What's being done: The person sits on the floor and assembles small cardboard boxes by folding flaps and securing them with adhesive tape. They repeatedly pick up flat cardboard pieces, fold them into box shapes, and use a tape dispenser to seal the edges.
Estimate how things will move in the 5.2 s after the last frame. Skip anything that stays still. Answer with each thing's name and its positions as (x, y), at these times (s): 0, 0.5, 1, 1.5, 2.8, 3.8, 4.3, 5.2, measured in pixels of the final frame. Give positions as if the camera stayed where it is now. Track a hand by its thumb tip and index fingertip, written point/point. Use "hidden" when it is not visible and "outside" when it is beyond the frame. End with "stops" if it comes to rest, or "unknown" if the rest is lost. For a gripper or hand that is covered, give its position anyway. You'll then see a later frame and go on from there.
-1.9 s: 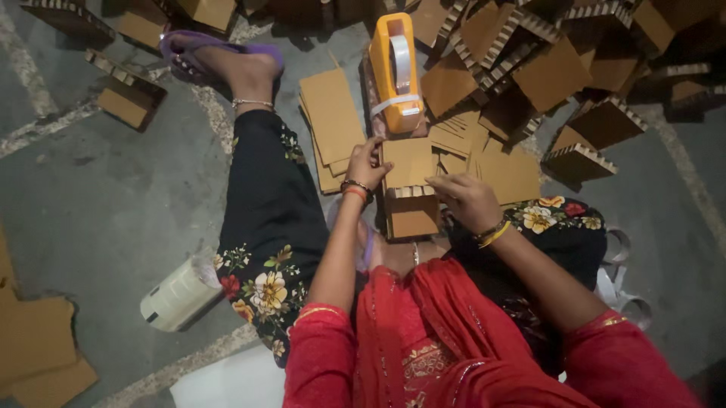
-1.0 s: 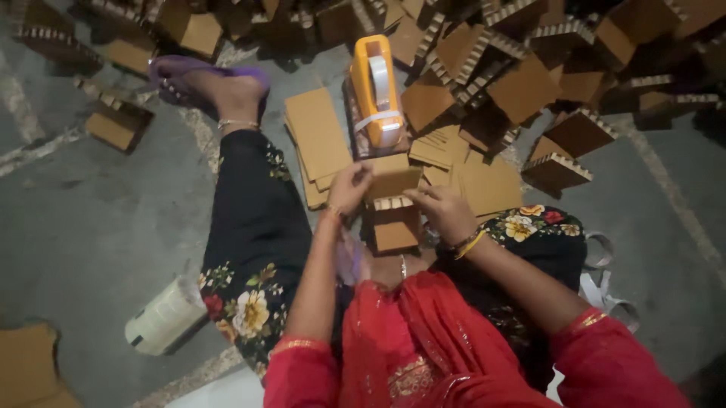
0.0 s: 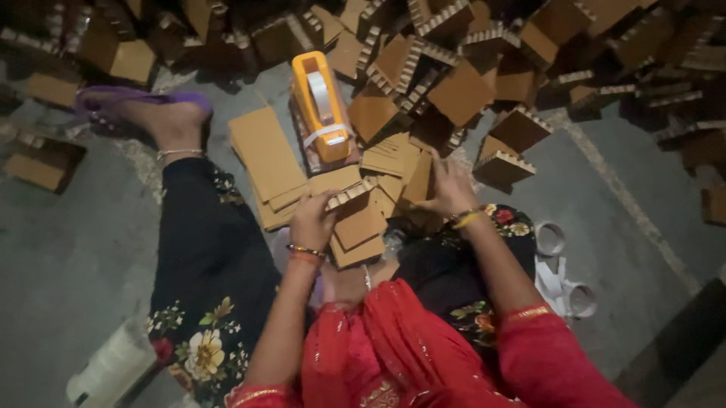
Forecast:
L-shaped honeycomb cardboard piece: (356, 210) (350, 225) (359, 216) (364, 205) (365, 195) (350, 206) (355, 194) (362, 188)
flat tan cardboard sheet: (419, 185) (369, 220) (364, 236) (368, 227) (368, 216) hidden hidden hidden
left hand: (336, 215)/(337, 194) (341, 207)/(342, 194) (345, 227)/(346, 201) (345, 209)/(348, 189) (345, 193)/(350, 175) (338, 210)/(327, 181) (343, 200)/(341, 177) (337, 192)/(346, 172)
right hand: (415, 206)/(437, 150) (375, 218)/(375, 202) (369, 211)/(371, 189) (343, 129)/(349, 131) (364, 165)/(365, 164) (366, 204)/(358, 185) (354, 142)/(358, 150) (363, 163)/(370, 164)

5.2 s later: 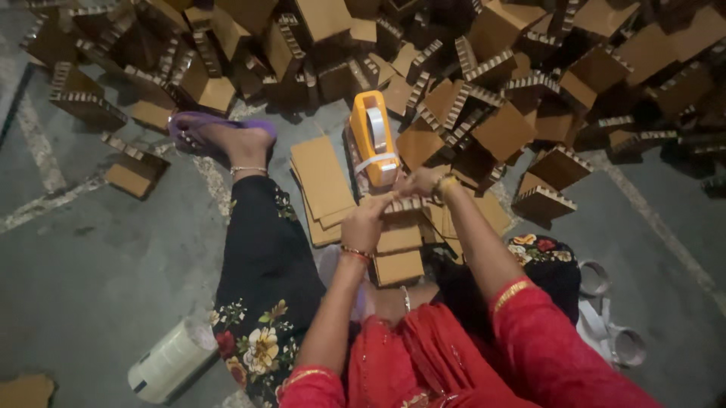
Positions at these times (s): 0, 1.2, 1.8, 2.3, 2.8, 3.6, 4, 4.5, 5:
L-shaped honeycomb cardboard piece: (400, 216) (391, 217) (395, 213) (410, 217) (414, 59) hidden hidden hidden hidden
L-shaped honeycomb cardboard piece: (478, 102) (478, 102) (478, 102) (478, 102) (441, 175) (399, 257) (396, 253) (396, 232) (391, 235)
flat tan cardboard sheet: hidden hidden hidden hidden hidden (477, 216) (477, 216) (451, 217) (436, 232)
left hand: (379, 216)/(389, 199) (380, 223)/(382, 201) (378, 224)/(384, 203) (394, 238)/(398, 216) (371, 217)/(360, 200) (370, 224)/(357, 203) (383, 229)/(382, 217) (373, 236)/(378, 214) (373, 236)/(372, 216)
right hand: (401, 195)/(407, 196) (402, 206)/(404, 212) (387, 189)/(390, 194) (427, 209)/(418, 204) (464, 102)/(456, 84) (423, 244)/(420, 229) (414, 246)/(412, 226) (463, 219)/(460, 196) (441, 232)/(445, 213)

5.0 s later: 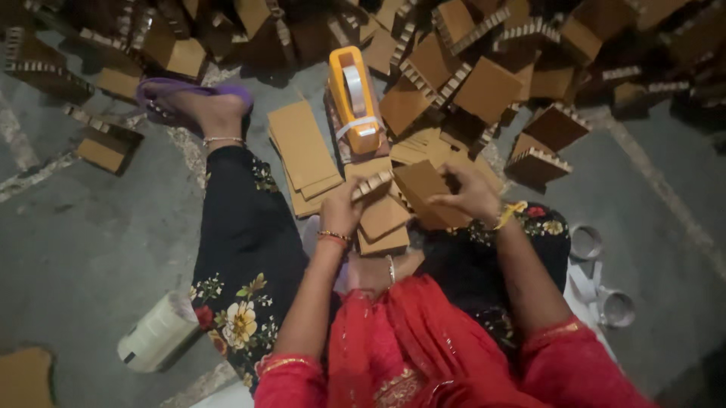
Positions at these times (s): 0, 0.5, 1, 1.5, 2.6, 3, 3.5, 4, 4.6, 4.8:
L-shaped honeycomb cardboard piece: (378, 202) (383, 204) (383, 187) (388, 181) (363, 170) (374, 191) (379, 187) (386, 187) (387, 190) (377, 189)
flat tan cardboard sheet: (430, 195) (385, 224) (385, 209) (388, 207) hidden hidden hidden hidden hidden hidden
left hand: (364, 200)/(362, 179) (364, 214)/(370, 187) (363, 186)/(374, 167) (366, 180)/(376, 164) (350, 180)/(322, 175) (360, 199)/(345, 173) (372, 189)/(371, 169) (371, 188)/(374, 170) (370, 193)/(383, 178) (373, 197)/(379, 181)
right hand: (435, 195)/(440, 173) (392, 203)/(398, 168) (376, 118)/(380, 118) (400, 179)/(409, 182) (388, 188)/(395, 161) (393, 190)/(386, 165) (375, 124)/(378, 127) (403, 184)/(405, 167) (395, 165)/(397, 159) (400, 177)/(396, 161)

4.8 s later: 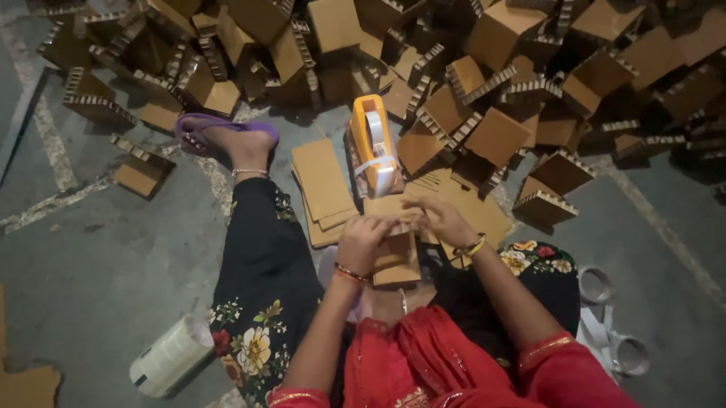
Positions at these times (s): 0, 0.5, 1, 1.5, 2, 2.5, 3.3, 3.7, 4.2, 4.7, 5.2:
L-shaped honeycomb cardboard piece: (394, 227) (397, 218) (396, 211) (397, 208) (419, 222) outside hidden hidden hidden hidden hidden
L-shaped honeycomb cardboard piece: (448, 117) (448, 117) (448, 117) (448, 117) (448, 117) (448, 117) (394, 251) (393, 252) (399, 249) (404, 244) (400, 238)
flat tan cardboard strip: hidden hidden hidden hidden (396, 239) (396, 239) (388, 225) (384, 220) (389, 225) hidden hidden
flat tan cardboard sheet: hidden hidden hidden hidden hidden hidden hidden hidden (486, 216) (466, 211) (412, 258)
left hand: (389, 235)/(395, 219) (388, 230)/(379, 201) (385, 223)/(382, 195) (382, 222)/(385, 198) (405, 238)/(401, 217) (374, 218)/(360, 200) (374, 227)/(364, 202) (373, 225)/(361, 205) (386, 260)/(378, 232) (379, 249)/(385, 225) (381, 246)/(387, 223)
right hand: (413, 217)/(409, 202) (410, 167)/(402, 160) (405, 217)/(411, 226) (395, 183)/(398, 190) (451, 215)/(438, 205) (453, 93)/(444, 90) (402, 290)/(393, 275) (396, 250)/(390, 238) (389, 244)/(378, 221) (459, 221)/(476, 200) (411, 258)/(416, 230)

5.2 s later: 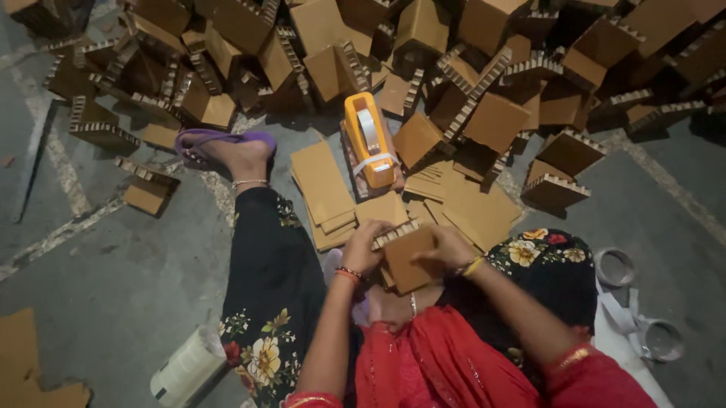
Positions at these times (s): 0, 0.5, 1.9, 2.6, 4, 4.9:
L-shaped honeycomb cardboard piece: (396, 241) (397, 247) (392, 221) (404, 237) (395, 215) (401, 227)
flat tan cardboard sheet: (413, 260) (402, 270) (395, 243) (402, 261) hidden hidden
left hand: (383, 248)/(388, 225) (401, 248)/(380, 226) (387, 220)/(384, 201) (387, 235)/(395, 228) (376, 217)/(383, 196) (391, 234)/(400, 216)
right hand: (415, 258)/(419, 229) (397, 245)/(398, 224) (406, 219)/(416, 219) (409, 206)/(406, 200) (404, 211)/(406, 214) (409, 199)/(408, 192)

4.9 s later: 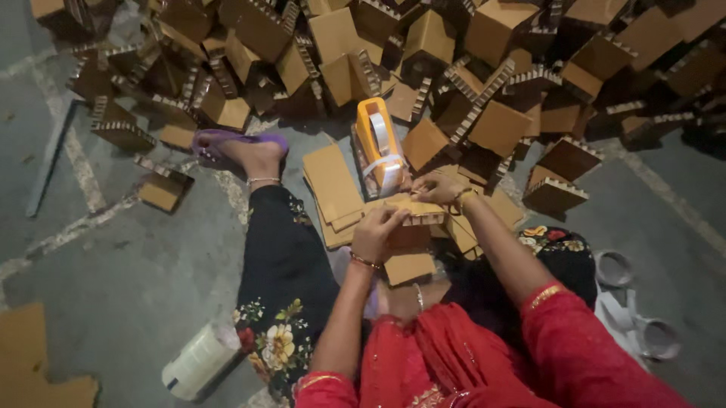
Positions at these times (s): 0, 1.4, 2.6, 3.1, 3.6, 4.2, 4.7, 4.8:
L-shaped honeycomb cardboard piece: (408, 221) (406, 214) (430, 81) hidden hidden hidden hidden hidden
L-shaped honeycomb cardboard piece: (425, 144) (425, 144) (425, 144) (437, 132) (412, 249) (401, 254) (402, 241) (402, 238)
flat tan cardboard strip: hidden (403, 235) (403, 235) (403, 235) (392, 215) (391, 216) hidden hidden
left hand: (399, 229)/(407, 210) (391, 214)/(392, 200) (378, 222)/(371, 209) (380, 218)/(363, 199) (376, 217)/(367, 200) (386, 225)/(384, 216) (385, 238)/(392, 220) (385, 235)/(390, 218)
right hand: (416, 198)/(415, 192) (413, 207)/(413, 193) (454, 148)/(457, 137) (456, 143)/(458, 134) (428, 240)/(422, 224) (404, 236)/(388, 219) (469, 218)/(478, 189) (475, 207)/(481, 192)

